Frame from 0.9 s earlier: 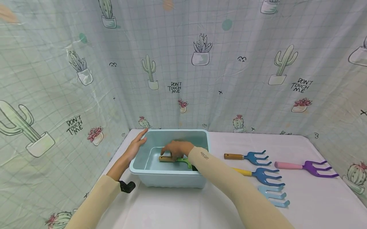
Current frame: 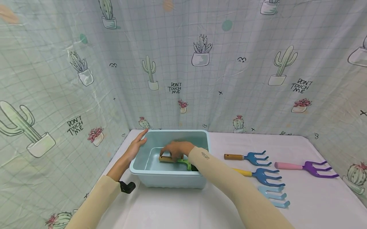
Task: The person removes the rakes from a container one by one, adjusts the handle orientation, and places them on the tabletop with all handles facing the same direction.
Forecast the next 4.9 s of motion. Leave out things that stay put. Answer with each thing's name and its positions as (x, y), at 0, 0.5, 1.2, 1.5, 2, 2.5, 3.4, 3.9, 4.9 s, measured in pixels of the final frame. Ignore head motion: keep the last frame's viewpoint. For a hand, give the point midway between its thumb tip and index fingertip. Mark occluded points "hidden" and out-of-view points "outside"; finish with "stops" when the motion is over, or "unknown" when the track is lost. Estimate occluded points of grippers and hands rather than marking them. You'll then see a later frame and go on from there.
green rake with wooden handle: (179, 161) (179, 160) (178, 159) (178, 159) (176, 154) (174, 152) (174, 144) (179, 137) (202, 135)
right hand: (165, 159) (165, 158) (164, 157) (164, 156) (162, 151) (160, 150) (158, 142) (161, 136) (184, 132)

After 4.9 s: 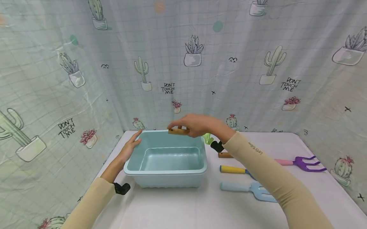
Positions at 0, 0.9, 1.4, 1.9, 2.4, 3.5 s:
green rake with wooden handle: (195, 134) (232, 136) (260, 147) (292, 163) (306, 176) (307, 184)
right hand: (177, 132) (213, 135) (240, 143) (266, 161) (283, 172) (286, 183)

